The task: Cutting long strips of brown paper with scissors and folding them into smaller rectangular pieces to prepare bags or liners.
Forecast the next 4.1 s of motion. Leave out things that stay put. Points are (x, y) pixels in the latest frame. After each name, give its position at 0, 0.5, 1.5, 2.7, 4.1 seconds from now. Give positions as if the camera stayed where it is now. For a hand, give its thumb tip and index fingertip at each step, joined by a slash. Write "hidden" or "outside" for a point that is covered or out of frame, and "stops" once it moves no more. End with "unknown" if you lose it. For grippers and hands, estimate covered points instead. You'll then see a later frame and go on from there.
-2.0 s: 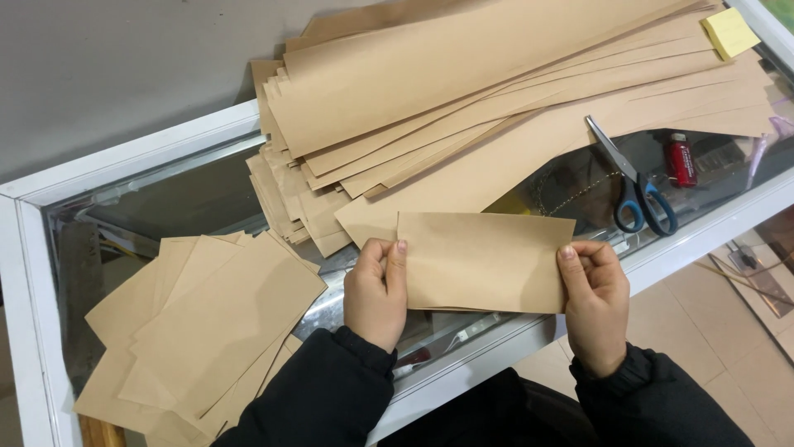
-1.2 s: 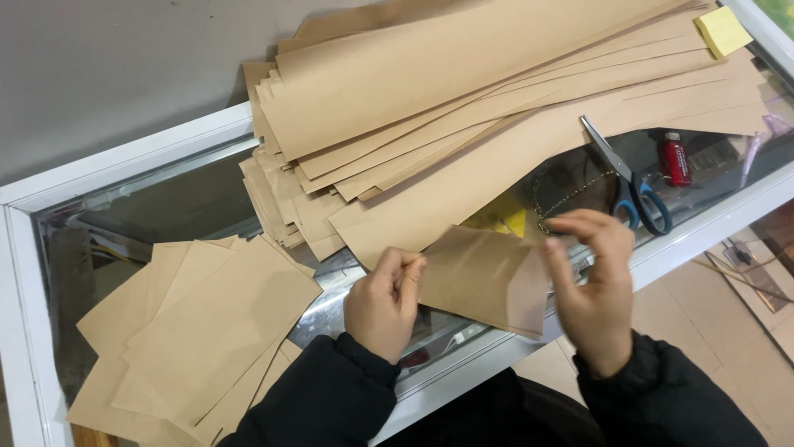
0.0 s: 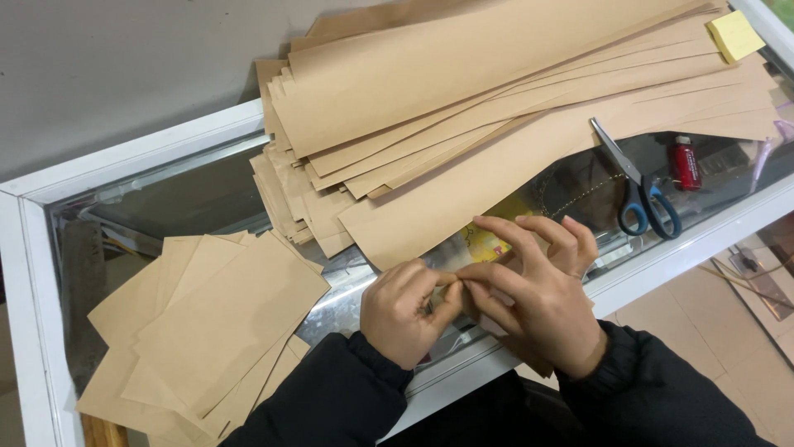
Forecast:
brown paper sheet: (496, 313) (515, 307) (509, 317) (483, 233) (422, 238)
left hand: (453, 279)/(446, 289) (444, 285)/(440, 302) (445, 302)/(437, 308) (403, 247)/(408, 247) (418, 262)/(451, 284)
right hand: (468, 280)/(463, 280) (501, 242)/(514, 245) (506, 258)/(507, 263) (563, 255)/(537, 251) (630, 190)/(621, 195)

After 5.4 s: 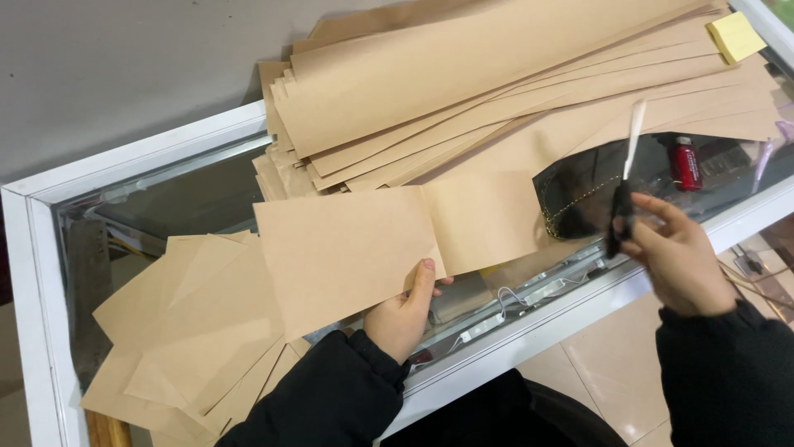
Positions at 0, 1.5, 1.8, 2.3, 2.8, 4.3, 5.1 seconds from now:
blue and black scissors: (624, 192) (457, 297) (456, 295) (454, 294) (455, 296) (462, 297) (464, 283)
brown paper sheet: (403, 242) (379, 236) (380, 239) (379, 240) (376, 237) (387, 241) (399, 248)
left hand: (425, 263)/(450, 289) (422, 260)/(439, 288) (428, 260)/(442, 279) (428, 258)/(444, 282) (423, 256)/(438, 277) (427, 258)/(435, 263) (440, 267)/(442, 256)
right hand: (629, 225)/(631, 199) (475, 331)/(438, 316) (476, 329)/(439, 309) (475, 328)/(444, 310) (469, 335)/(446, 315) (489, 331)/(448, 313) (479, 309)/(465, 320)

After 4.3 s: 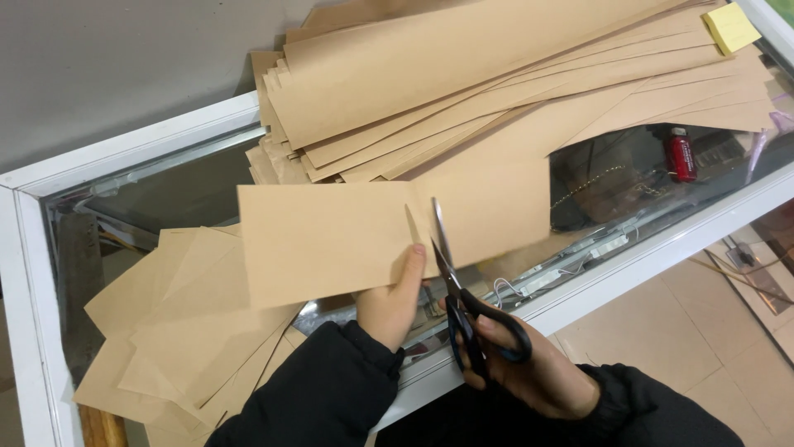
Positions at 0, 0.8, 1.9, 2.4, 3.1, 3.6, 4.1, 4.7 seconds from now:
blue and black scissors: (453, 288) (454, 275) (455, 270) (453, 269) (468, 264) (665, 246) (663, 183) (644, 184)
brown paper sheet: (378, 233) (390, 240) (389, 240) (385, 240) (337, 243) (342, 247) (358, 236) (375, 234)
left hand: (419, 251)/(427, 256) (431, 259)/(434, 248) (427, 259)/(429, 259) (423, 258)/(428, 255) (417, 254)/(413, 246) (425, 256)/(426, 256) (435, 259)/(423, 241) (448, 269)/(439, 252)
right hand: (480, 323)/(439, 305) (470, 301)/(457, 312) (471, 299)/(461, 315) (469, 300)/(463, 314) (498, 302)/(451, 279) (766, 311)/(606, 245) (655, 215)/(675, 217) (601, 210)/(613, 190)

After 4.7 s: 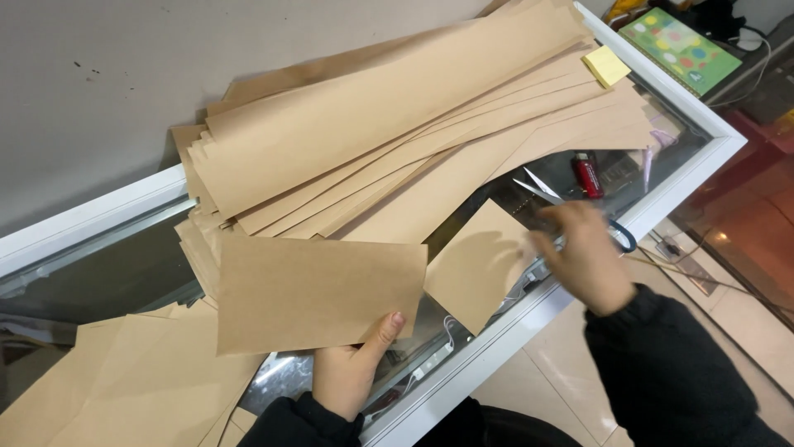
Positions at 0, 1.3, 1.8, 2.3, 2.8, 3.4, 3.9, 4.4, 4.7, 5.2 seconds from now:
brown paper sheet: (320, 294) (359, 320) (456, 291) (460, 304) (443, 296) (281, 306) (156, 403) stops
brown paper rectangle: (478, 264) (376, 329) (460, 293) (462, 304) (445, 296) (265, 318) (125, 441) hidden hidden hidden
long brown paper strip: (459, 180) (459, 180) (459, 180) (459, 180) (459, 180) (459, 180) (459, 180) (459, 180) (462, 170) (482, 165)
left hand: (397, 318)/(388, 301) (433, 352)/(425, 330) (369, 319)/(328, 272) (379, 330)/(388, 321) (370, 316)/(386, 305) (398, 326)/(413, 312) (392, 326)/(390, 317) (380, 323)/(390, 314) (379, 324)/(390, 318) (388, 327)/(400, 327)
right hand: (531, 236)/(538, 216) (452, 344)/(447, 326) (514, 282)/(519, 276) (500, 296)/(510, 287) (484, 287)/(485, 272) (339, 286)/(339, 265) (220, 323)/(205, 293) (365, 191)/(353, 185) (448, 255)/(422, 216) (466, 215)/(458, 208)

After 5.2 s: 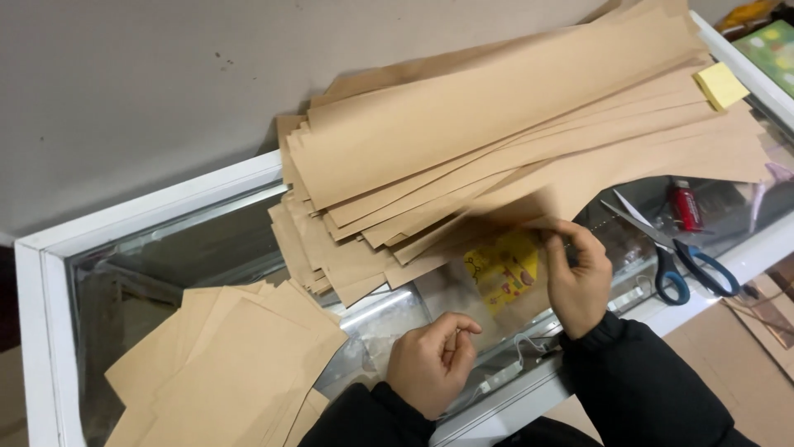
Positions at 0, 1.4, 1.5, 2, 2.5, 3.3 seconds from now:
long brown paper strip: (577, 184) (565, 271) (570, 266) (535, 266) (516, 289) (515, 261)
left hand: (464, 336)/(475, 338) (440, 322)/(450, 323) (444, 326)/(441, 294) (513, 364)/(408, 276) (424, 317)/(421, 320) (410, 326)/(394, 324)
right hand: (554, 234)/(546, 225) (559, 326)/(545, 321) (568, 320)/(560, 321) (527, 320)/(523, 314) (589, 306)/(578, 322) (625, 270)/(608, 260)

